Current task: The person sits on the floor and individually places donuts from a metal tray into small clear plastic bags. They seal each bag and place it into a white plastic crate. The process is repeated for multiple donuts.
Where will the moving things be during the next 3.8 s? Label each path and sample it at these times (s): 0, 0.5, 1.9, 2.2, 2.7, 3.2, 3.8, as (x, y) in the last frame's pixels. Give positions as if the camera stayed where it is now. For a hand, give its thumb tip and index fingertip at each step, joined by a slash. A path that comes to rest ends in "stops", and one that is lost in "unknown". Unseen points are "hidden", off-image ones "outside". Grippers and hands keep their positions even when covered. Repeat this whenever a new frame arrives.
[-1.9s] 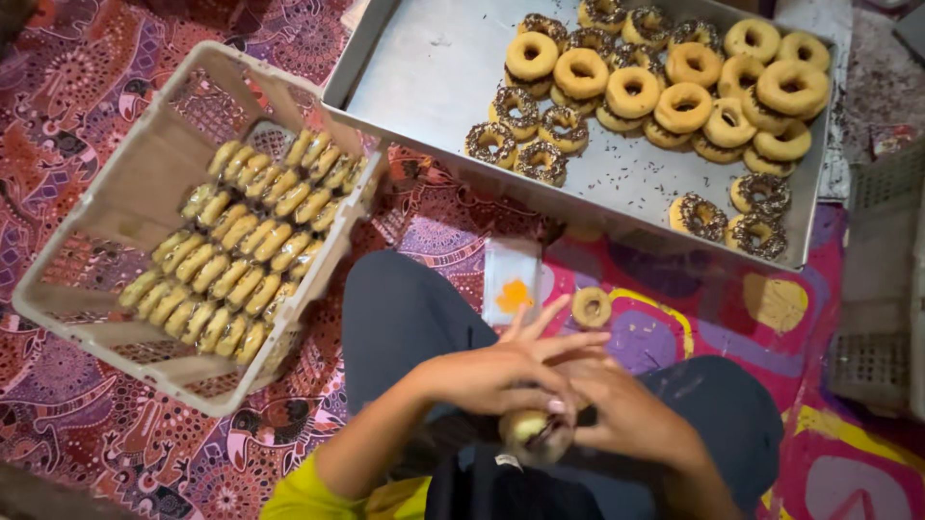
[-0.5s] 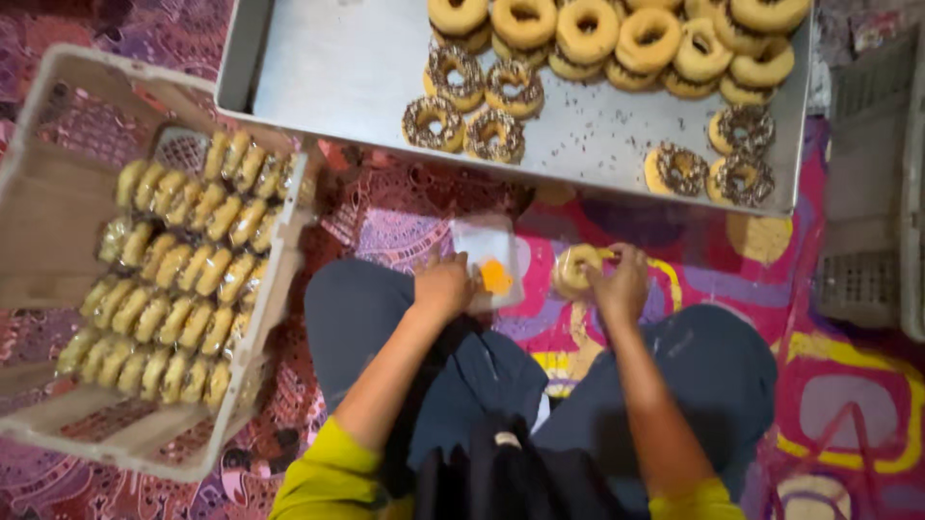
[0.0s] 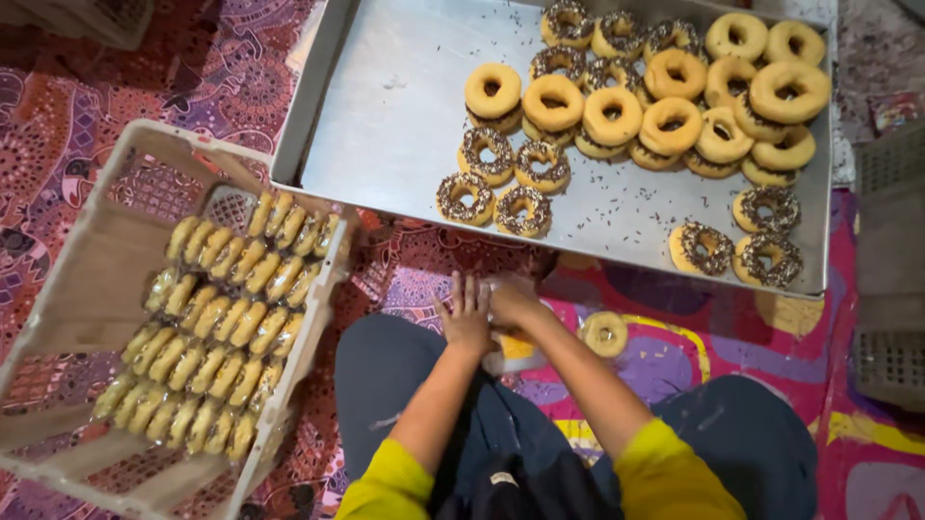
chocolate sprinkle donut: (542, 166) (542, 166) (598, 346) (617, 382) (619, 510) (580, 517) (437, 384)
clear plastic bag with yellow logo: (512, 341) (428, 303) (597, 349) (607, 388) (617, 515) (585, 518) (436, 388)
left hand: (496, 336)/(481, 276) (399, 283)/(423, 270) (605, 358)/(609, 334) (590, 377)/(593, 356) (617, 471)/(628, 465) outside (412, 412)/(409, 407)
right hand: (486, 310)/(485, 293) (551, 240)/(558, 216) (619, 409)/(708, 368) (632, 428)/(659, 414) (642, 473)/(634, 452) (619, 513)/(596, 468) (467, 377)/(460, 371)

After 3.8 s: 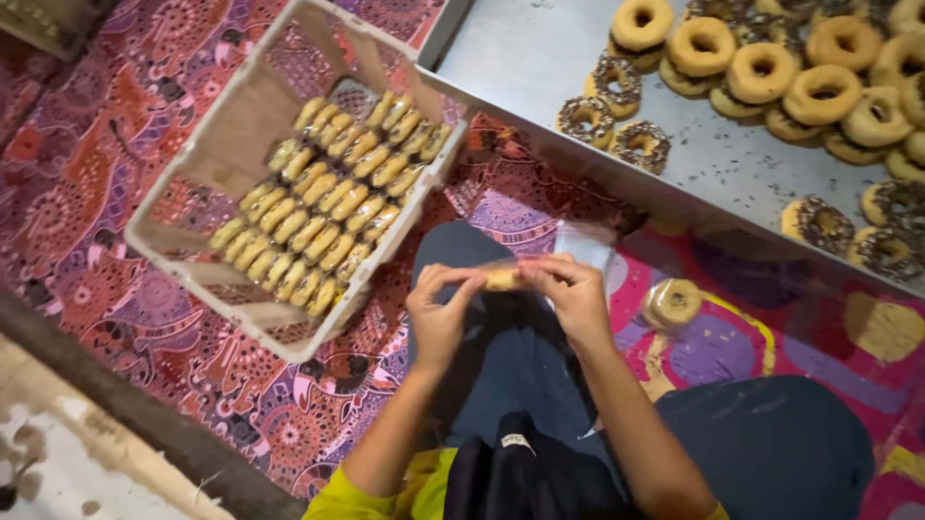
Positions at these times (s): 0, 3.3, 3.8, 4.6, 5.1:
clear plastic bag with yellow logo: hidden hidden hidden (573, 239) (575, 258)
left hand: (478, 287)/(475, 284) (318, 122)/(300, 95) (342, 89)/(319, 66) (540, 242)/(534, 216) (556, 258)/(559, 199)

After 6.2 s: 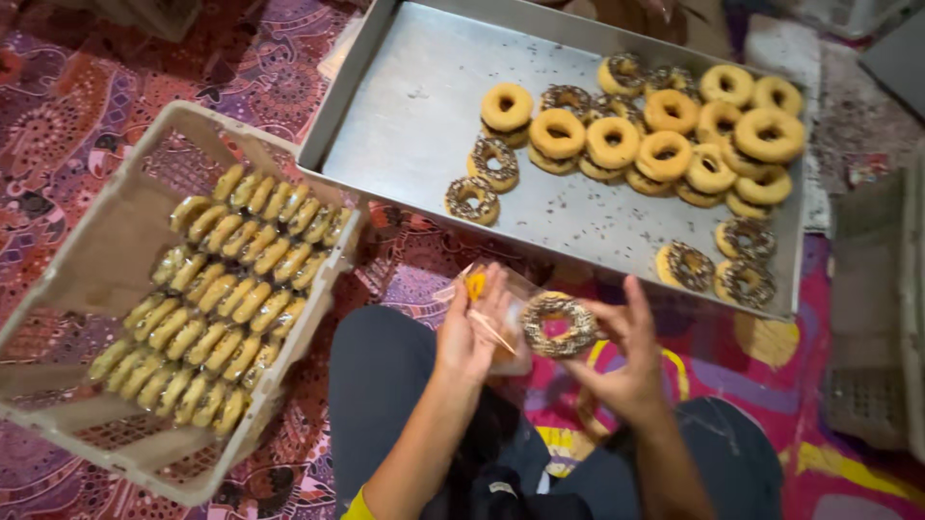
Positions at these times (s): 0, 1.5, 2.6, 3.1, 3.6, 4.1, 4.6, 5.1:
chocolate sprinkle donut: (558, 325) outside (505, 374) (592, 355) stops
chocolate sprinkle donut: (471, 201) (471, 201) (471, 201) (471, 201) (471, 201) (483, 207) (553, 349) (572, 358)
clear plastic bag with yellow logo: (484, 303) outside (505, 374) (592, 355) stops
clear plastic bag with yellow logo: hidden (506, 336) (506, 336) (514, 342) (478, 329) (430, 303) (517, 314) (575, 359)
left hand: (458, 281)/(490, 267) outside (465, 426)/(450, 386) (496, 360)/(493, 296) (446, 307)/(462, 300) (391, 288)/(419, 279) (468, 314)/(491, 296) (577, 363)/(577, 354)
right hand: (565, 354)/(632, 270) (624, 497)/(620, 408) (522, 378)/(527, 360) (501, 325)/(501, 306) (489, 369)/(480, 334) (494, 237)/(461, 161) (542, 381)/(627, 315) (586, 420)/(658, 364)

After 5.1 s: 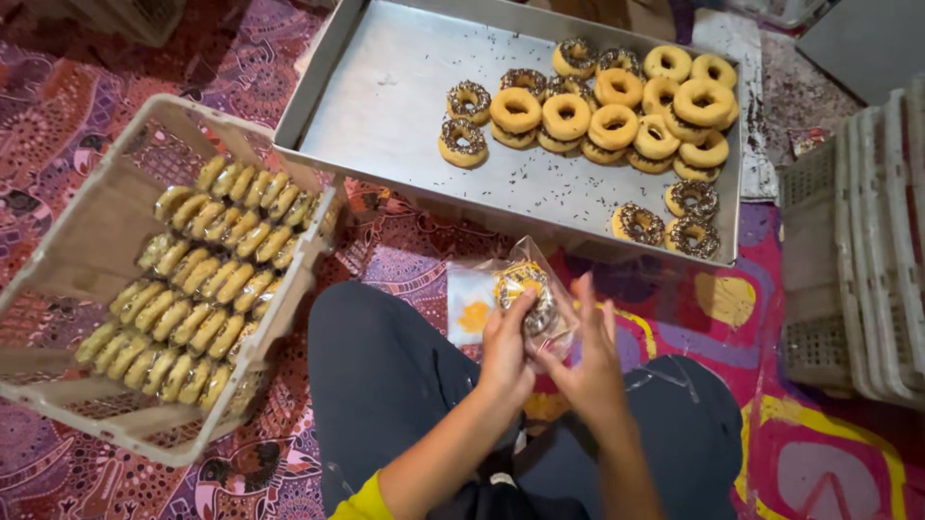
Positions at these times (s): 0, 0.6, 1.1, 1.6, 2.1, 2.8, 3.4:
chocolate sprinkle donut: (526, 296) (543, 384) (489, 421) (477, 401) (377, 360) (565, 310) (565, 310)
clear plastic bag with yellow logo: (530, 299) (544, 371) (489, 416) (476, 397) (377, 360) (565, 310) (565, 310)
clear plastic bag with yellow logo: (473, 305) (473, 305) (473, 305) (473, 305) (473, 305) (473, 305) (454, 282)
left hand: (529, 295)/(530, 290) (533, 335)/(549, 331) (508, 384)/(519, 388) (450, 347)/(465, 340) (357, 380)/(353, 378) (472, 321)/(459, 268) (436, 265)/(424, 249)
right hand: (536, 341)/(593, 277) (575, 342)/(570, 318) (630, 396)/(627, 343) (480, 356)/(475, 356) (405, 350)/(407, 359) (518, 291)/(515, 274) (460, 300)/(454, 271)

